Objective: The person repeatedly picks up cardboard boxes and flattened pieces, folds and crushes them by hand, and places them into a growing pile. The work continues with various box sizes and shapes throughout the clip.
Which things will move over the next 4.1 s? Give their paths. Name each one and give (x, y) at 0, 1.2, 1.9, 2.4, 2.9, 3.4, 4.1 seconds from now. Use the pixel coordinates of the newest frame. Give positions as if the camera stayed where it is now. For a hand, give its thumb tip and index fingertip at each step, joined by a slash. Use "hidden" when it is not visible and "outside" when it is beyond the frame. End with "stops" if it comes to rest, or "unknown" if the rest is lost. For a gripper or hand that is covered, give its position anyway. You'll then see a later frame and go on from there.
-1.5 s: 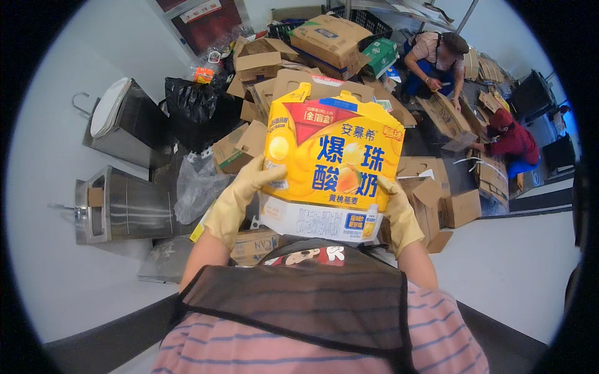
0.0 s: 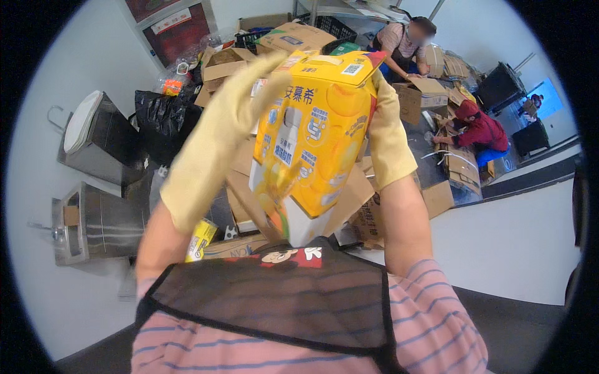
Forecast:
yellow yogurt carton: (314, 140) (292, 189) (317, 230) (304, 206) (301, 218) (301, 225) (284, 232)
brown cardboard insert: hidden (309, 173) (296, 182) (284, 152) (278, 172) (267, 183) (270, 180)
left hand: (295, 78)/(283, 53) (298, 223)/(288, 211) (301, 241)/(325, 235) (277, 226)/(294, 216) (313, 206)/(318, 199) (318, 240)/(308, 221) (269, 229)/(267, 211)
right hand: (378, 71)/(356, 67) (345, 216)/(371, 211) (315, 209)/(329, 210) (312, 206)/(319, 177) (325, 180)/(327, 173) (313, 199)/(311, 182) (313, 220)/(312, 206)

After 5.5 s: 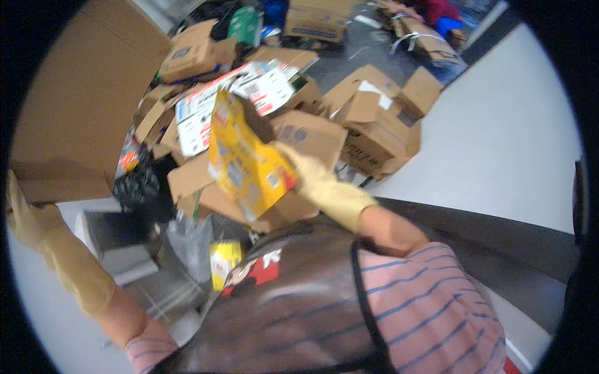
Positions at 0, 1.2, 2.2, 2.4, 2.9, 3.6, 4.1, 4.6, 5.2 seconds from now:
yellow yogurt carton: (245, 157) (262, 192) (249, 188) (236, 178) (231, 148) (272, 177) (250, 175) (272, 168) (268, 115)
right hand: (283, 174)/(276, 146) (276, 124)/(266, 120) (183, 139)/(184, 132) (185, 90)/(191, 83) (159, 107)/(142, 101) (212, 82)/(212, 68) (207, 68)/(210, 76) (305, 125)/(314, 135) (307, 43)/(313, 57)

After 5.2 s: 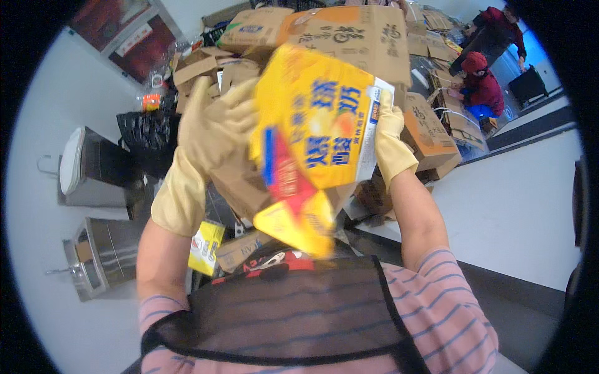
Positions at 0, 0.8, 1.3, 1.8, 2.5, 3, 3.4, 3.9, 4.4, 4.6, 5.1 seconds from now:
yellow yogurt carton: (318, 131) (249, 171) (233, 217) (280, 186) (271, 193) (264, 198) (362, 88) (499, 103) (427, 159) stops
brown and orange soybean oil box: (346, 39) (346, 39) (346, 39) (346, 39) (346, 39) (346, 39) (346, 39) (346, 39) (346, 39) (388, 26) (399, 42)
left hand: (228, 96)/(272, 98) (187, 208)/(178, 194) (185, 248)/(185, 240) (229, 295)/(185, 182) (264, 243)/(260, 187) (264, 205)/(263, 187) (215, 87)/(199, 45) (251, 221)/(251, 220) (294, 242)/(285, 237) (292, 253)/(282, 255) (297, 196)/(292, 205)
right hand: (379, 90)/(375, 102) (330, 130)/(299, 139) (290, 248)/(270, 207) (285, 292)/(318, 257) (302, 217)/(291, 182) (323, 199)/(317, 191) (460, 95)/(462, 93) (503, 116)/(500, 120) (388, 64)/(405, 54) (382, 49)/(396, 35) (386, 60)/(402, 49)

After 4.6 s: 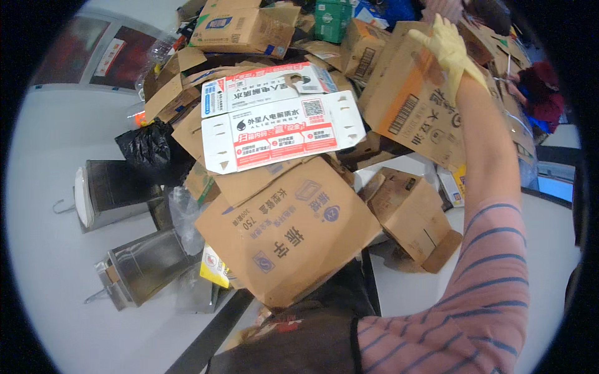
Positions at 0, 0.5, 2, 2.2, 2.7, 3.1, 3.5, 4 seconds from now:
brown and orange soybean oil box: (416, 95) (432, 92) (463, 155) (462, 154) (248, 234) (182, 322) (199, 322) (220, 309)
strip of packing tape: hidden hidden (460, 159) (462, 148) (171, 292) (168, 315) (183, 317) (194, 317)
left hand: (265, 330)/(261, 322) (265, 294)/(265, 291) (416, 150)/(400, 148) (367, 153)/(373, 152) (186, 309)/(188, 278) (160, 308)/(144, 268) (175, 313)/(159, 264) (186, 309)/(175, 277)
right hand: (413, 36)/(437, 14) (421, 56)/(446, 38) (508, 193)/(515, 184) (517, 211)/(531, 187) (206, 342)/(184, 329) (189, 336)/(162, 308) (205, 330)/(161, 293) (216, 326)/(185, 299)

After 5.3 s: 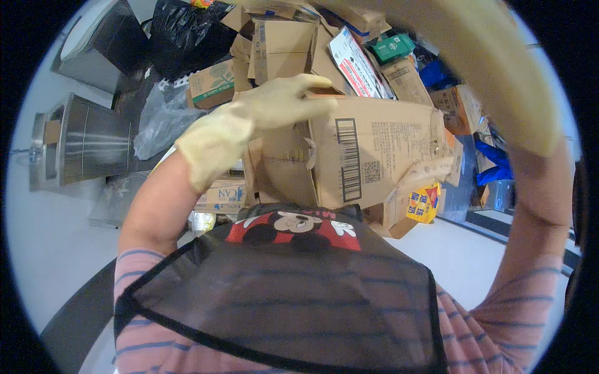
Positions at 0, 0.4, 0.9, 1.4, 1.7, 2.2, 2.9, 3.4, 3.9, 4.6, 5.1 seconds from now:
brown and orange soybean oil box: (360, 151) (379, 146) (351, 144) (358, 140) (372, 154) (371, 157) (414, 133) (408, 140) (417, 85) (399, 42) (315, 91)
strip of packing tape: (307, 152) (321, 135) (182, 205) (183, 187) (198, 170) (190, 157) hidden hidden hidden hidden hidden
left hand: (316, 125)/(320, 90) (338, 159)/(306, 146) (161, 187)/(167, 194) (177, 165)/(164, 143) (184, 144)/(179, 121) (198, 144)/(178, 139) (334, 177)/(367, 142) (330, 145)/(328, 140) (320, 131)/(316, 128) (229, 72)/(225, 63) (245, 121)/(238, 113)
right hand: (330, 76)/(321, 46) (305, 113)/(329, 88) (382, 97)/(387, 81) (382, 126)/(375, 68) (379, 145)/(370, 87) (367, 126)/(366, 107) (495, 77)/(486, 67) (461, 137)/(471, 144) (495, 76)/(494, 70) (500, 51)/(497, 40) (367, 194)/(363, 180)

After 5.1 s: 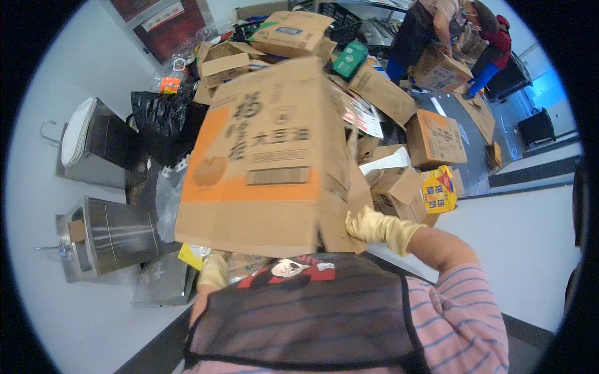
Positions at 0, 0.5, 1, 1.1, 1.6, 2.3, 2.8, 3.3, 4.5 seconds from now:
brown and orange soybean oil box: (267, 159) (256, 139) (258, 180) (251, 183) (248, 197) (254, 160) (359, 117) (451, 117) (425, 147)
large brown box with blue print: (358, 192) (358, 192) (358, 192) (358, 192) (358, 192) (358, 192) (358, 192) (358, 192) (284, 173)
left hand: (221, 211)/(215, 205) (201, 222)/(198, 210) (192, 287)/(186, 275) (187, 286)/(182, 277) (178, 272)/(174, 265) (239, 206)/(215, 191) (199, 186)/(191, 181) (262, 167)/(261, 171) (203, 165)/(218, 164)
right hand: (356, 224)/(348, 214) (253, 267)/(250, 256) (312, 154)/(320, 149) (304, 168)/(313, 161) (324, 100)/(333, 91) (310, 170)/(316, 175) (324, 161)/(312, 148) (490, 154)/(483, 148) (347, 155)/(347, 164)

